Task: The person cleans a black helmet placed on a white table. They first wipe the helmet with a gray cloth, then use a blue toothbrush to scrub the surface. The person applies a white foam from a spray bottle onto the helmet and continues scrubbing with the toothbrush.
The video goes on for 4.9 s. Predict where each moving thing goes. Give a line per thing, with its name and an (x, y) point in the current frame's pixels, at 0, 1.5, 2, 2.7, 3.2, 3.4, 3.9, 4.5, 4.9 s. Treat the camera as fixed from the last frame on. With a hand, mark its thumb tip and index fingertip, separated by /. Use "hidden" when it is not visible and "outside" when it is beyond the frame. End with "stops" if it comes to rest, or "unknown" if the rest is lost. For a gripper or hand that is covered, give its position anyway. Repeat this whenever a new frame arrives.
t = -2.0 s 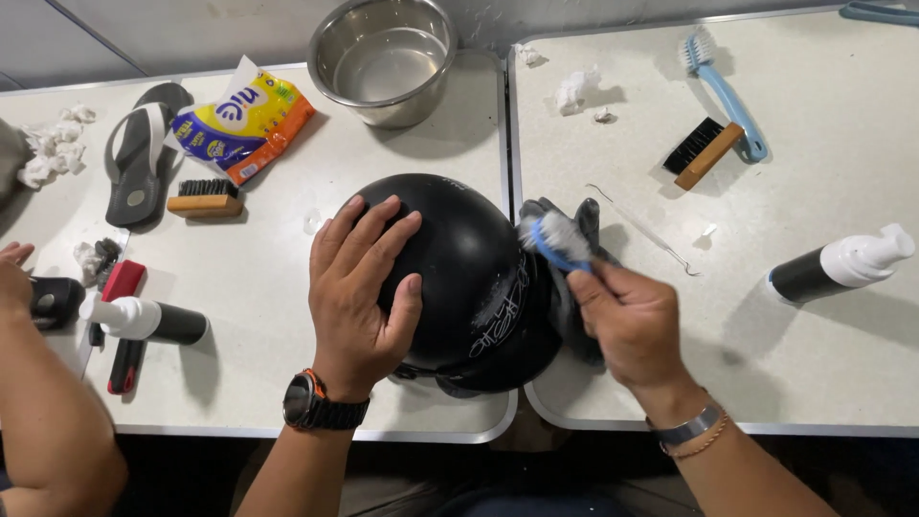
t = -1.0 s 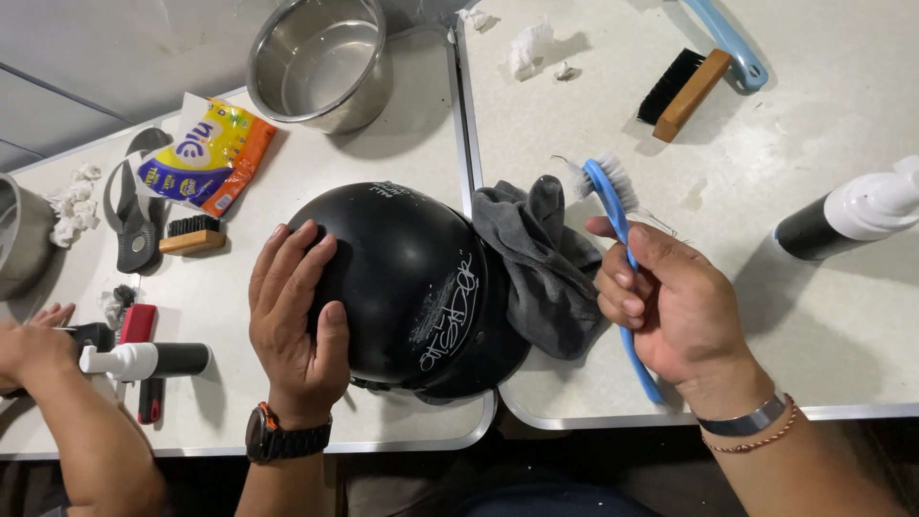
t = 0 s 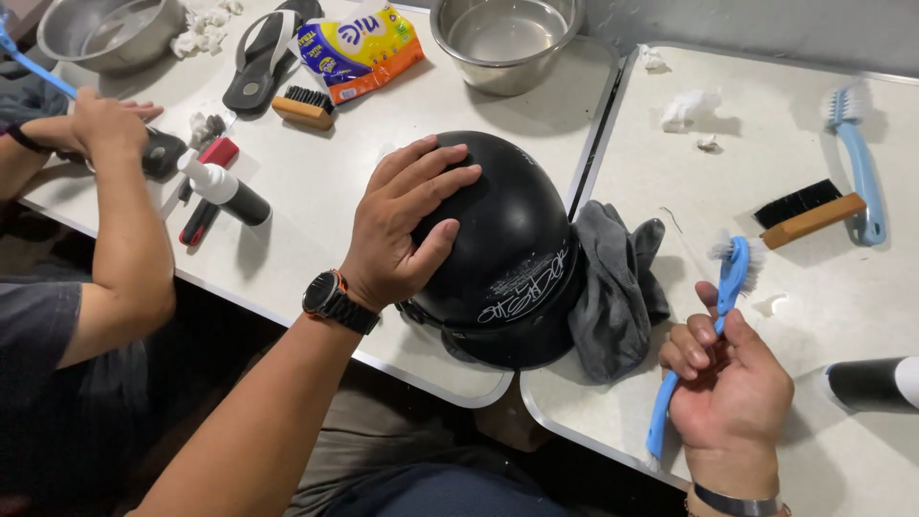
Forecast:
right hand: (730, 315)/(701, 289) (730, 315)/(701, 290) (728, 315)/(699, 290) (725, 315)/(697, 291) (725, 315)/(696, 291) (726, 314)/(695, 291) (725, 313)/(693, 289) (735, 312)/(711, 290) (701, 315)/(741, 284)

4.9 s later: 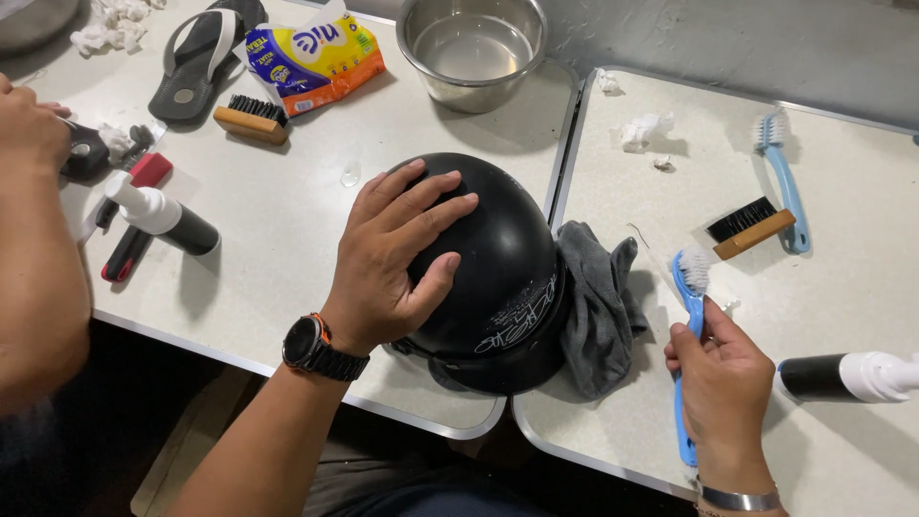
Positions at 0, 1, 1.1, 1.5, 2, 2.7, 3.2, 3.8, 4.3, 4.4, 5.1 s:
blue double-ended long brush: (686, 356) (688, 359) (693, 359) (630, 363) (594, 392) (715, 357) (740, 392) (728, 376) stops
gray cloth: (599, 306) (599, 306) (599, 306) (599, 306) (599, 306) (599, 306) (599, 306) (575, 281) (576, 268) (570, 284) (585, 286)
right hand: (673, 326)/(703, 295) (684, 316)/(701, 284) (690, 318)/(703, 281) (596, 343)/(602, 291) (547, 366)/(552, 318) (689, 325)/(712, 288) (650, 330)/(672, 293) (541, 316)/(545, 281) (530, 308)/(533, 296) (513, 324)/(516, 309) (581, 273)/(584, 265)

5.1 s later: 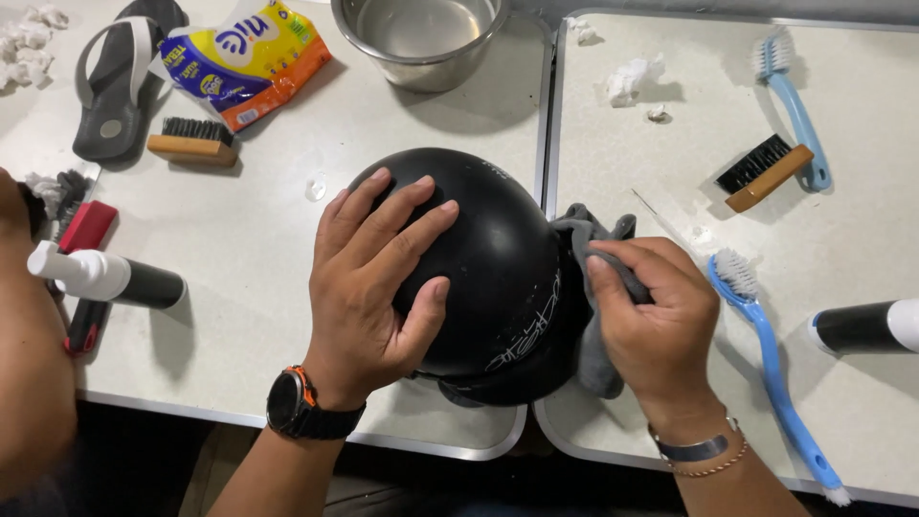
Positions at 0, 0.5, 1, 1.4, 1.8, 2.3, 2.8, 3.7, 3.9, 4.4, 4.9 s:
blue double-ended long brush: (771, 366) (785, 374) (854, 451) (812, 408) (780, 388) (671, 451) (648, 469) (655, 447) (643, 444) (641, 454) (652, 443)
gray cloth: (597, 294) (620, 297) stops
right hand: (586, 262)/(588, 252) (741, 382)/(789, 346) (867, 389)/(806, 418) (757, 411)/(736, 393) (647, 346)/(661, 332) (560, 396)/(577, 391) (548, 398)/(569, 412) (603, 394)/(596, 387) (587, 383)/(585, 377) stops

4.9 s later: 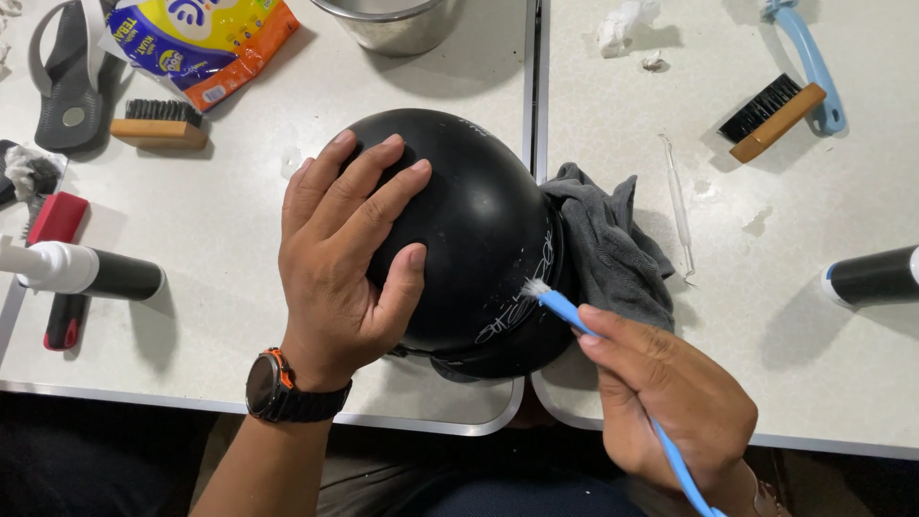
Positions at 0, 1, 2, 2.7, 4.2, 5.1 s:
blue double-ended long brush: (646, 414) (611, 439) (654, 401) (630, 406) (628, 428) (662, 399)
right hand: (585, 352)/(580, 347) (558, 369)/(559, 366) (594, 342)/(590, 340) (577, 356)/(573, 356) (560, 345)/(560, 338) (579, 324)/(569, 320)

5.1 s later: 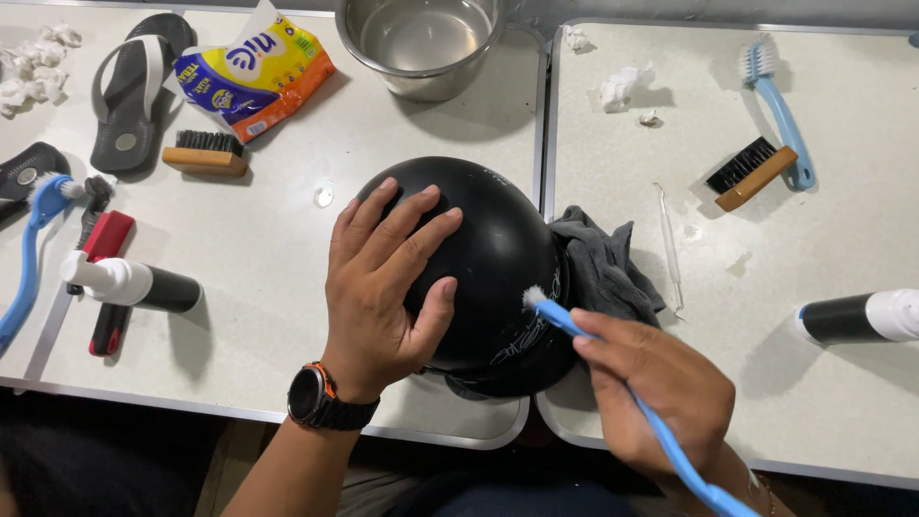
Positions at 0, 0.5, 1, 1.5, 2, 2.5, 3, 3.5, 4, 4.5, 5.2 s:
blue double-ended long brush: (649, 416) (653, 433) (663, 427) (804, 297) (685, 400) (674, 393) (658, 394) (657, 374) (654, 363) (640, 347) (630, 349)
left hand: (447, 277)/(454, 218) (449, 279)/(456, 219) (449, 278)/(455, 220) (451, 280)/(458, 219) (450, 278)/(455, 219) (449, 277)/(452, 219) (448, 279)/(452, 219) (450, 279)/(452, 217) (451, 279)/(430, 203) (452, 278)/(452, 216) (449, 277)/(451, 217)
right hand: (580, 351)/(572, 347) (574, 367)/(568, 361) (575, 364)/(571, 359) (785, 294)/(786, 276) (600, 342)/(598, 334) (585, 344)/(584, 327) (569, 342)/(565, 326) (567, 330)/(561, 314) (571, 320)/(567, 303) (571, 307)/(575, 285) (545, 311)/(554, 285)

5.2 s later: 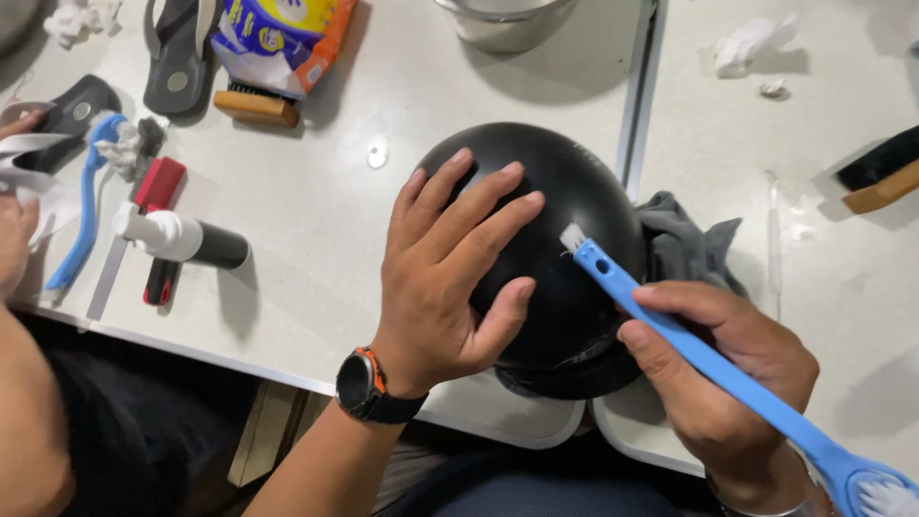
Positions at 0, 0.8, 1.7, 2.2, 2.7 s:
blue double-ended long brush: (735, 382) (692, 479) (772, 477) (741, 488) (747, 436)
right hand: (629, 320)/(645, 292) (619, 415)/(632, 401) (651, 402)/(644, 387) (626, 428)/(625, 408) (634, 417)/(631, 391)

